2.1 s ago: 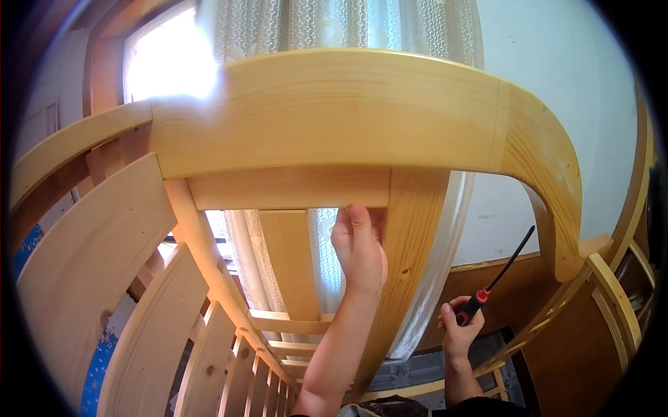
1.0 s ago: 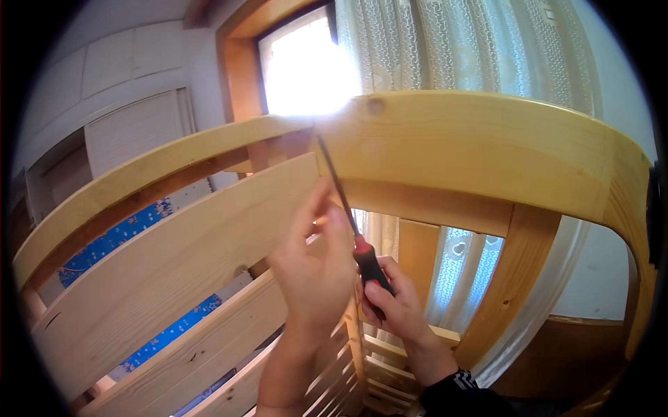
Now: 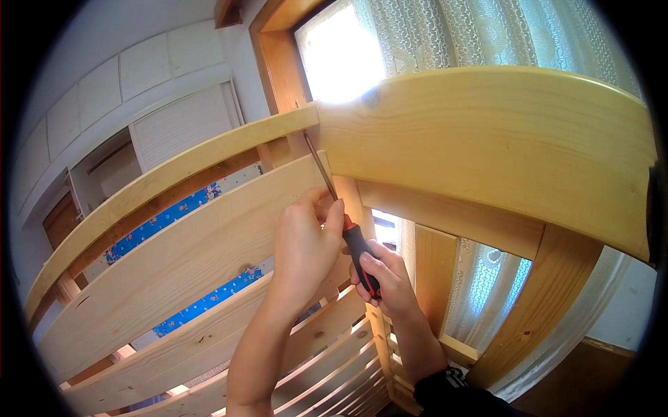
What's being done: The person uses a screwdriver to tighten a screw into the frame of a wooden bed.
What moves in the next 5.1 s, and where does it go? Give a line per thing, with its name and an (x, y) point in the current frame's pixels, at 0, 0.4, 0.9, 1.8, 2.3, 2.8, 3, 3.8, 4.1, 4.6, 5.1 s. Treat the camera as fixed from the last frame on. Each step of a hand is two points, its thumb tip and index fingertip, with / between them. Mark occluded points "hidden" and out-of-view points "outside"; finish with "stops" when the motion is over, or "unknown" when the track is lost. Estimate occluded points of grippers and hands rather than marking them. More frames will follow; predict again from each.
red and black screwdriver: (345, 219) (344, 218) (341, 226) (344, 219) (345, 223) (337, 232) (342, 227) (343, 229) (339, 231) stops
left hand: (337, 203)/(333, 194) (334, 199)/(330, 195) (338, 211)/(335, 210) (344, 207)/(344, 209) (346, 214)/(350, 222) (342, 223)/(335, 232) (348, 223)/(341, 230) (344, 223)/(342, 227) (342, 219)/(348, 226) (338, 216)/(341, 221) (336, 214)/(341, 229)
right hand: (365, 253)/(347, 252) (370, 245)/(343, 252) (362, 246)/(338, 256) (374, 251)/(351, 264) (354, 263)/(357, 267) (358, 261)/(345, 273) (354, 260)/(346, 268) (349, 273)/(350, 273) (367, 267)/(350, 276) (354, 269)/(355, 282) (360, 267)/(355, 285)

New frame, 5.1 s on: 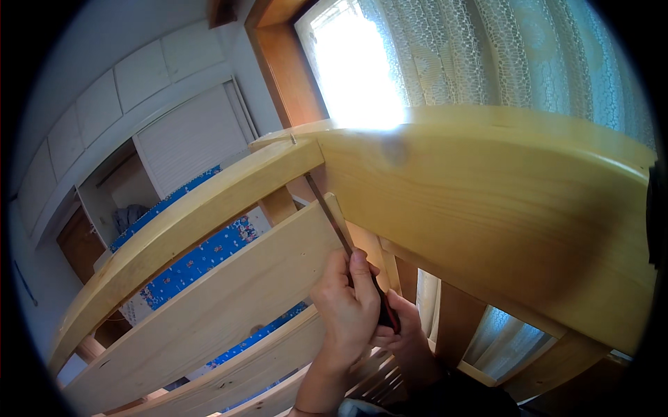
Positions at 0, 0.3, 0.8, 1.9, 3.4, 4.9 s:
right hand: (384, 298)/(379, 318) (371, 308)/(365, 313) (393, 301)/(367, 321) (379, 312)/(370, 322) (398, 301)/(369, 318) (368, 304)/(378, 296)

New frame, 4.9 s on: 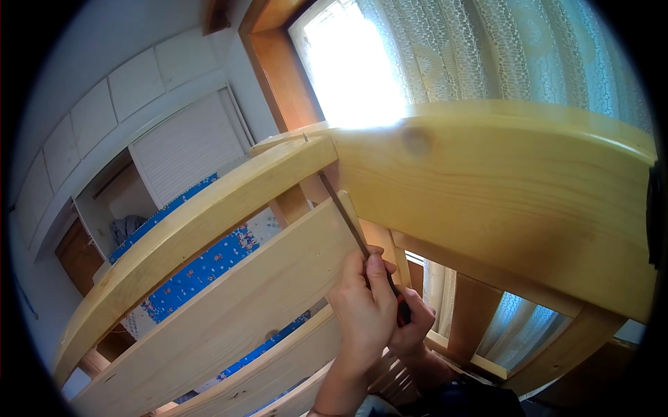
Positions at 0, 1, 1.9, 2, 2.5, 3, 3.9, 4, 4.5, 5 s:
red and black screwdriver: (371, 261) (375, 259) (375, 251) (378, 247) (372, 253) (380, 253) (375, 253) (371, 256) (378, 252) (385, 258)
small metal screw: (306, 138) (310, 135) (316, 133) (318, 131) (312, 137) (322, 131) (315, 134) (312, 139) (320, 133) (314, 137)
left hand: (372, 255)/(378, 259) (374, 249)/(382, 254) (375, 239)/(383, 248) (377, 236)/(385, 242) (370, 244)/(378, 255) (382, 247)/(383, 247) (377, 249)/(378, 248) (375, 248)/(379, 247) (384, 250)/(379, 246) (386, 251)/(388, 247)
right hand: (380, 303)/(390, 294) (415, 285)/(386, 305) (407, 283)/(390, 298) (410, 275)/(394, 299) (391, 292)/(383, 290) (394, 289)/(387, 295) (383, 296)/(392, 298) (387, 300)/(390, 301) (392, 291)/(390, 293) (402, 303)/(397, 295)

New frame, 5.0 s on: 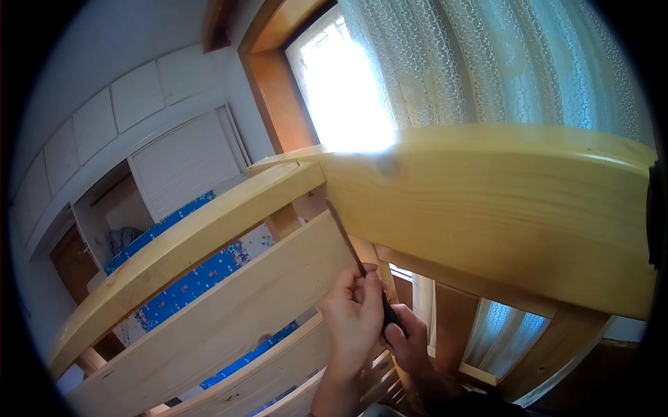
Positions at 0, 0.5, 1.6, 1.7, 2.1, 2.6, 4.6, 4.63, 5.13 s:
red and black screwdriver: (368, 281) (397, 362) (397, 378) (398, 370) (411, 355) (407, 322) (359, 278) (358, 278) (353, 276)
left hand: (368, 275)/(371, 271) (401, 362)/(403, 352) (403, 384)/(401, 365) (391, 377)/(391, 361) (382, 374)/(384, 352) (378, 362)/(370, 329) (352, 264)/(344, 275) (352, 264)/(343, 275) (346, 261)/(353, 264)
right hand: (386, 325)/(381, 318) (399, 382)/(394, 380) (388, 363)/(385, 357) (383, 358)/(382, 349) (399, 349)/(401, 332) (400, 341)/(387, 336) (385, 298)/(375, 324) (384, 297)/(376, 324) (381, 299)/(371, 327)

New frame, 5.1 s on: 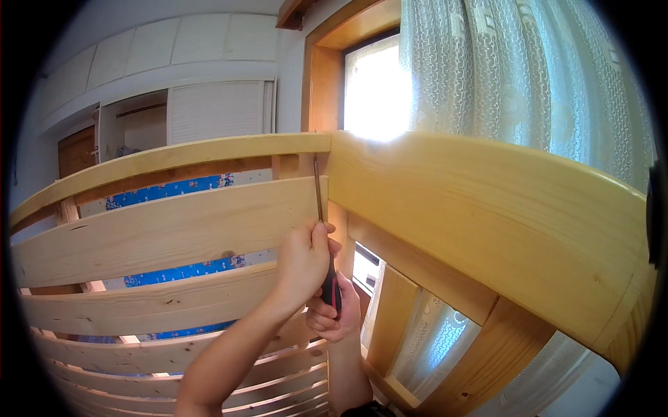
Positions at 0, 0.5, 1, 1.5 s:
red and black screwdriver: (325, 242) (333, 245) (340, 240) (342, 251)
left hand: (324, 225)/(329, 234) (342, 223)/(345, 248) (339, 218)/(344, 248) (342, 243)/(352, 240)
right hand: (340, 273)/(322, 291) (343, 280)/(327, 286) (350, 285)/(341, 278) (331, 286)/(334, 284)

